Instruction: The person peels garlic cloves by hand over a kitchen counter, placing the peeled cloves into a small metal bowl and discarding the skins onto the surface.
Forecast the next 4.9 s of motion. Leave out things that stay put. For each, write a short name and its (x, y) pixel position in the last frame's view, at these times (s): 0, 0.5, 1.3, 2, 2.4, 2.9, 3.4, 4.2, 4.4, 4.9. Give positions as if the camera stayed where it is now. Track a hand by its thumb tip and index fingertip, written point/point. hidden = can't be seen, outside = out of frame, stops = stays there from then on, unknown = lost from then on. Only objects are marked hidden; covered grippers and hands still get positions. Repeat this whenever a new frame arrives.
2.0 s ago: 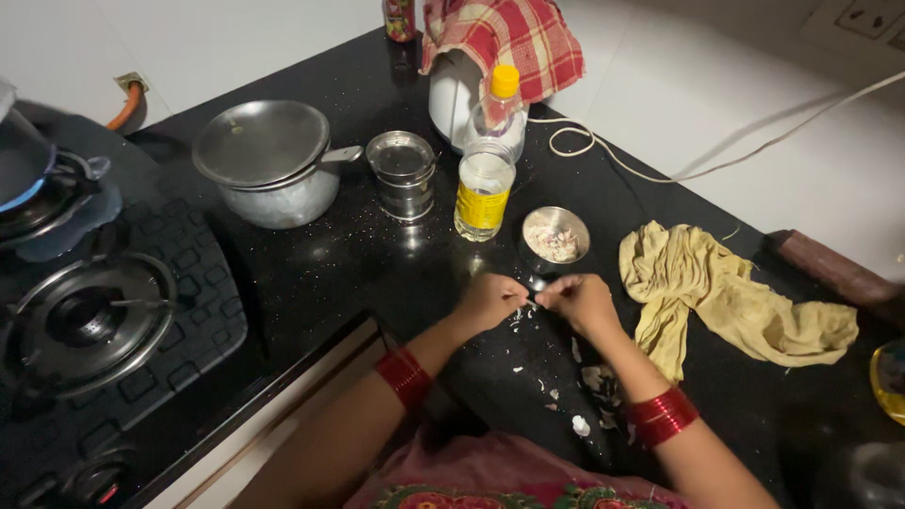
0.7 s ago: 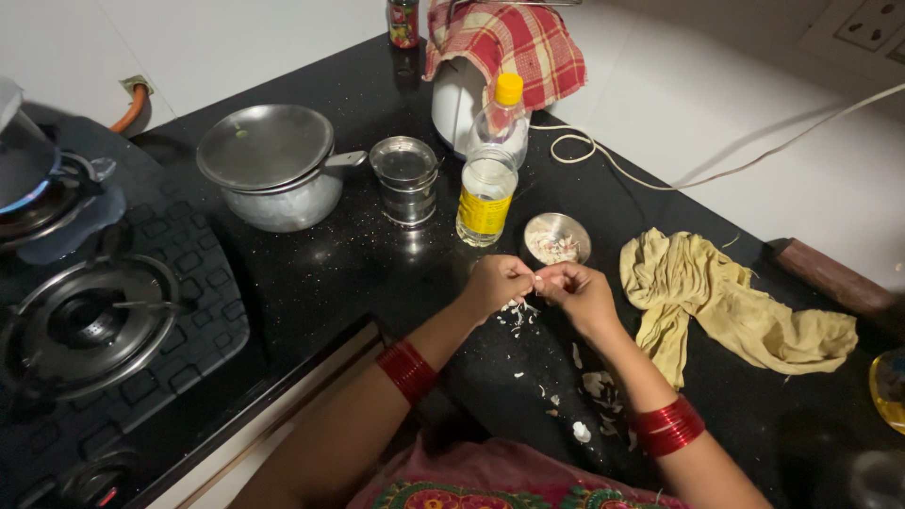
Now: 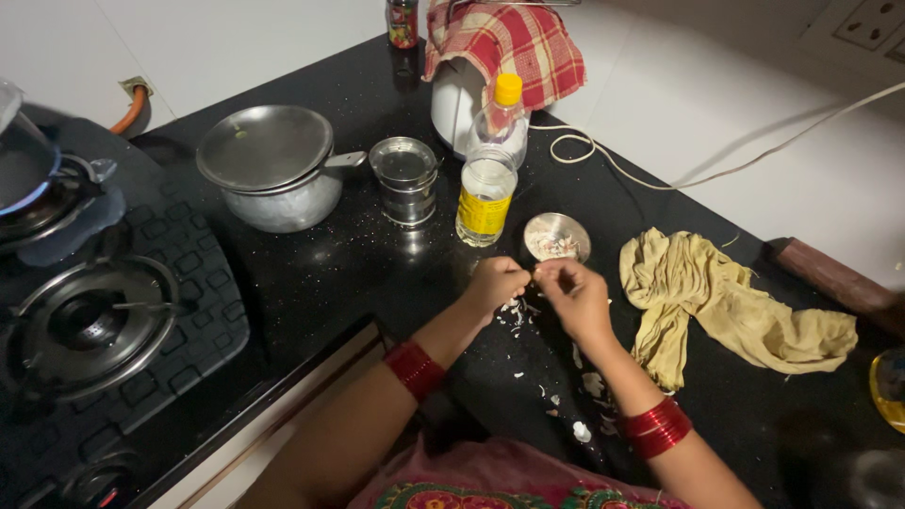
pile of garlic skins: (595, 390) (595, 390) (595, 390) (595, 390) (595, 390) (595, 390) (595, 390) (595, 390) (595, 390) (642, 388)
left hand: (528, 277)/(527, 282) (529, 271)/(529, 271) (532, 277)/(531, 289) (533, 270)/(536, 271) (533, 270)/(531, 272) (527, 279)/(528, 279) (526, 286)/(524, 291) (551, 318)/(559, 308) (567, 366)/(590, 357) (568, 357)/(577, 352)
right hand: (539, 276)/(538, 269) (538, 276)/(538, 268) (549, 258)/(543, 254) (546, 268)/(544, 264) (542, 268)/(537, 263) (541, 272)/(536, 270) (549, 273)/(542, 272) (634, 353)/(626, 346) (648, 407)/(637, 395) (639, 363)/(639, 349)

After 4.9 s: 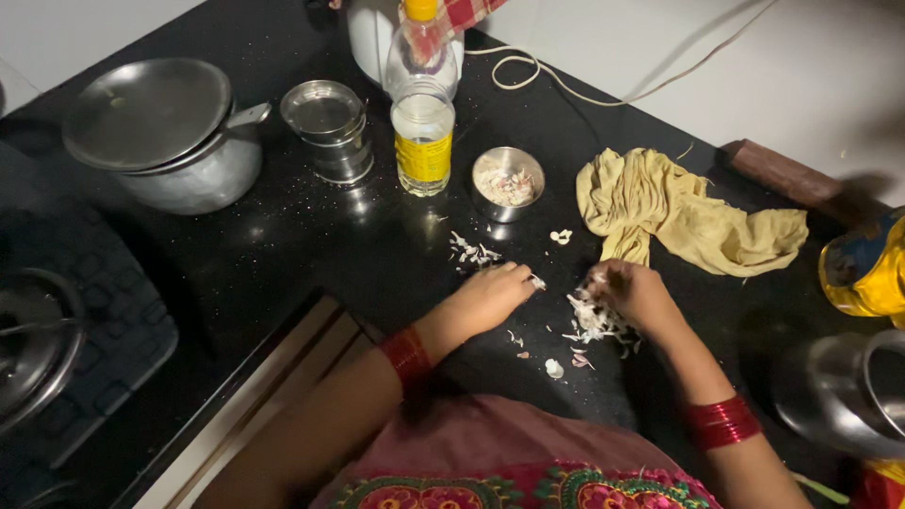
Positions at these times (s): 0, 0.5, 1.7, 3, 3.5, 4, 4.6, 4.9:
pile of garlic skins: (597, 320) (585, 320) (552, 296) (538, 325) stops
left hand: (526, 295)/(534, 289) (503, 268)/(512, 263) (543, 289)/(544, 291) (459, 245)/(464, 229) (530, 299)/(552, 280) (498, 262)/(507, 257) (509, 245)/(512, 249) (507, 250)/(507, 249)
right hand: (596, 290)/(595, 276) (591, 279)/(581, 279) (613, 301)/(609, 288) (557, 399)/(541, 396) (598, 298)/(598, 294) (549, 255)/(555, 261) (519, 246)/(517, 242) (509, 251)/(509, 250)

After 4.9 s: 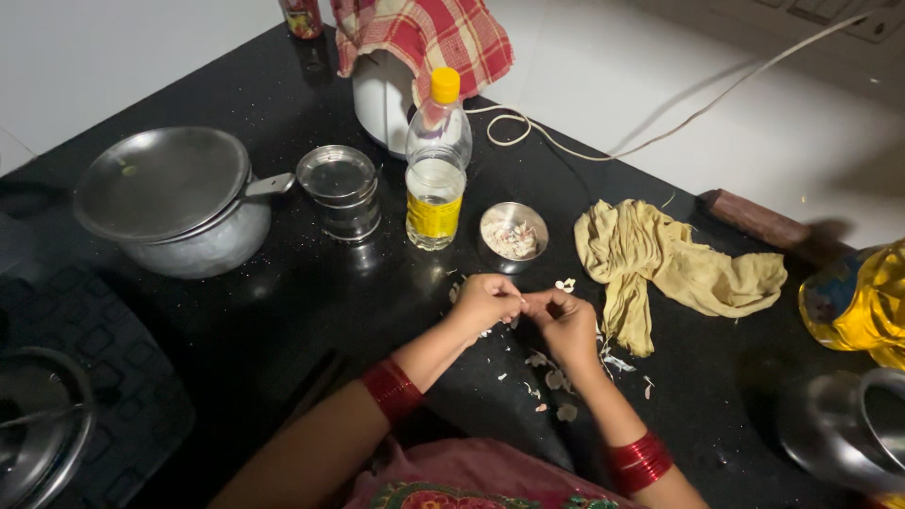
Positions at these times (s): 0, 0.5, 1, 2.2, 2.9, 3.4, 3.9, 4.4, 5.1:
garlic clove: (522, 300) (522, 297) (524, 293) (519, 284) (529, 284) (534, 288) (544, 286) stops
left hand: (522, 303)/(521, 302) (520, 299)/(519, 299) (519, 292)/(523, 296) (509, 282)/(512, 284) (524, 288)/(523, 285) (526, 289)/(524, 289) (539, 284)/(541, 284) (545, 284)/(546, 284) (541, 279)/(536, 280)
right hand: (525, 306)/(525, 305) (531, 300)/(527, 299) (532, 299)/(529, 295) (534, 294)/(526, 289) (539, 290)/(537, 283) (549, 289)/(539, 286) (550, 289)/(547, 284) (554, 288)/(555, 282) (560, 280)/(548, 278)

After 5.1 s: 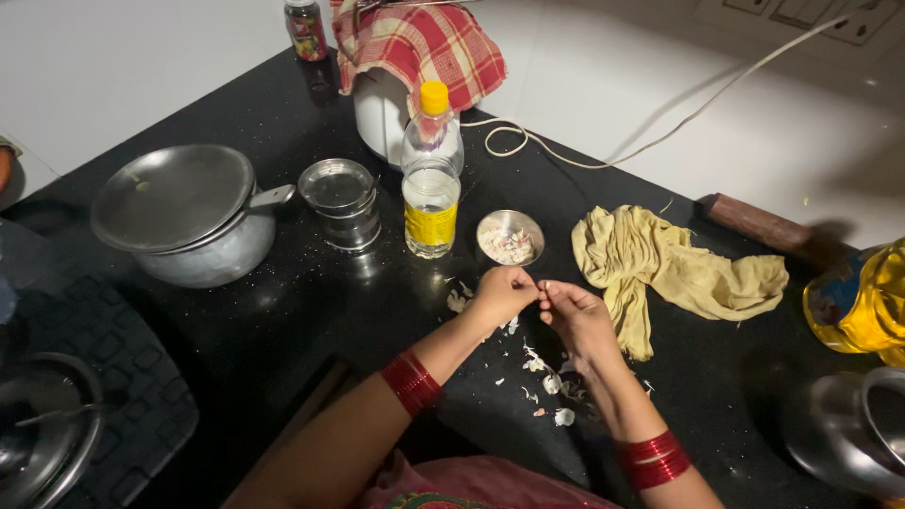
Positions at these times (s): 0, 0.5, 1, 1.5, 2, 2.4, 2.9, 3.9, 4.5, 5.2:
garlic clove: (542, 293) (541, 290) (539, 291) (537, 294) (526, 305) (560, 290) hidden hidden hidden hidden
pile of garlic skins: (550, 379) (550, 379) (550, 379) (550, 379) (550, 379) (550, 379) (550, 379) (550, 379) (575, 378) (502, 331)
left hand: (535, 288)/(531, 289) (539, 289)/(537, 295) (533, 289)/(534, 294) (534, 293)/(533, 294) (519, 300)/(513, 309) (488, 295)/(483, 293) (545, 312)/(541, 311) (540, 361)/(550, 352) (535, 364)/(536, 364) (437, 275)/(443, 268)
right hand: (552, 287)/(540, 285) (546, 297)/(543, 286) (542, 296)/(538, 287) (541, 299)/(537, 289) (530, 308)/(531, 308) (570, 299)/(578, 289) (656, 401)/(656, 393) (617, 409)/(619, 402) (600, 400)/(605, 373) (536, 377)/(544, 345)

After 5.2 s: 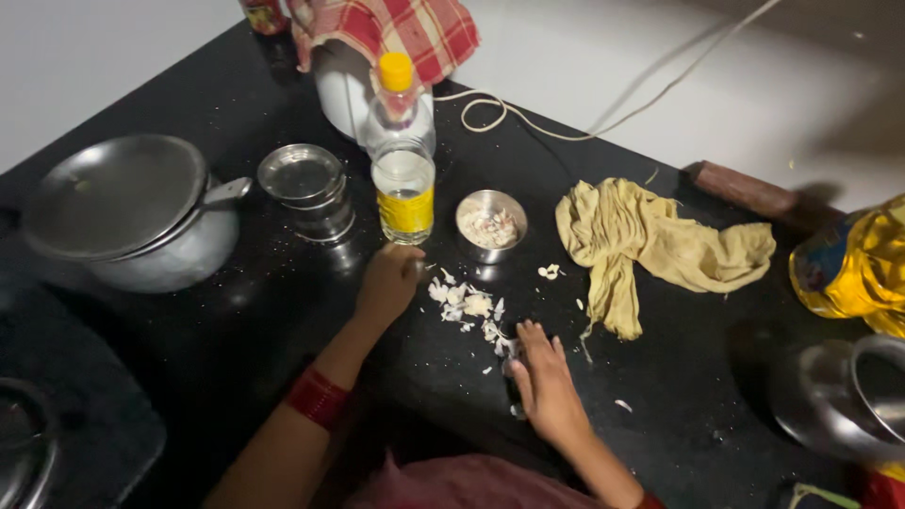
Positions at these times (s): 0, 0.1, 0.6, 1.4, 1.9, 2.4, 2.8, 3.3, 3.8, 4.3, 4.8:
garlic clove: hidden hidden hidden hidden hidden (505, 188) (519, 282) (500, 276) (493, 275) hidden hidden
pile of garlic skins: (484, 317) (490, 336) (468, 310) (470, 362) stops
left hand: (414, 262)/(419, 254) (415, 266)/(420, 255) (451, 298)/(457, 263) (492, 319)/(497, 289) (460, 232)/(444, 217) (464, 230)/(451, 222) (488, 269)/(490, 269) (503, 280)/(507, 291) (489, 275)/(503, 295) (461, 266)/(470, 265) (479, 274)/(483, 275)
right hand: (520, 362)/(528, 329) (552, 360)/(557, 333) (470, 344)/(480, 308) (550, 245)/(552, 244) (486, 215)/(484, 216) (512, 191)/(505, 180) (531, 276)/(521, 279) (506, 280)/(501, 270) (508, 271)/(502, 272) (518, 304)/(526, 297) (490, 269)/(488, 272)

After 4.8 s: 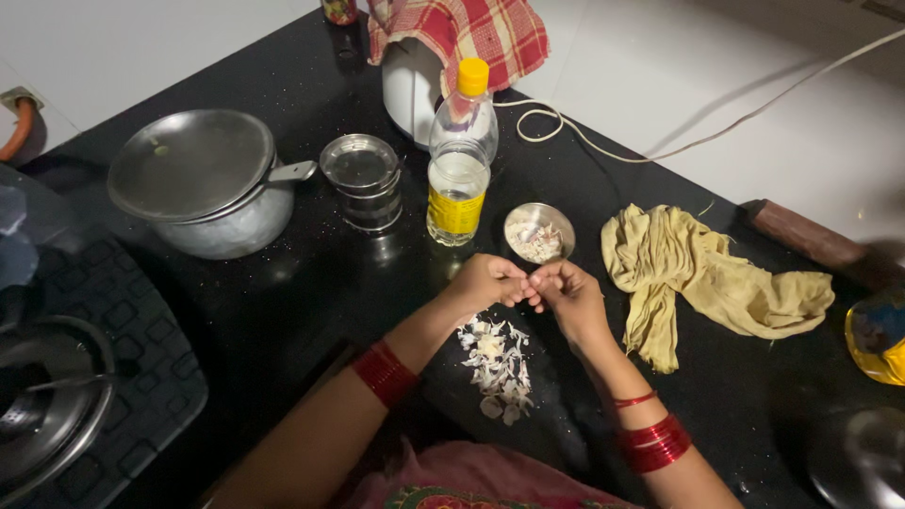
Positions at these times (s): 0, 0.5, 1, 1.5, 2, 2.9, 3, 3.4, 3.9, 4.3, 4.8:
garlic clove: (529, 280) (533, 288) hidden hidden hidden (543, 282) (545, 280) (549, 267) (550, 280) (546, 284) hidden
left hand: (523, 282)/(526, 283) (535, 292)/(529, 293) (524, 291)/(525, 292) (535, 301)/(532, 288) (518, 307)/(520, 290) (539, 283)/(535, 282) (542, 280)/(535, 281) (534, 277)/(536, 290) (545, 280)/(548, 288) (544, 289)/(543, 299) (502, 289)/(496, 273)
right hand: (536, 279)/(533, 281) (534, 288)/(539, 292) (570, 277)/(566, 276) (530, 334)/(526, 330) (555, 313)/(553, 306) (551, 287)/(544, 277) (550, 283)/(542, 275) (559, 276)/(548, 269) (558, 282)/(548, 273) (555, 289)/(545, 283) (587, 258)/(586, 251)

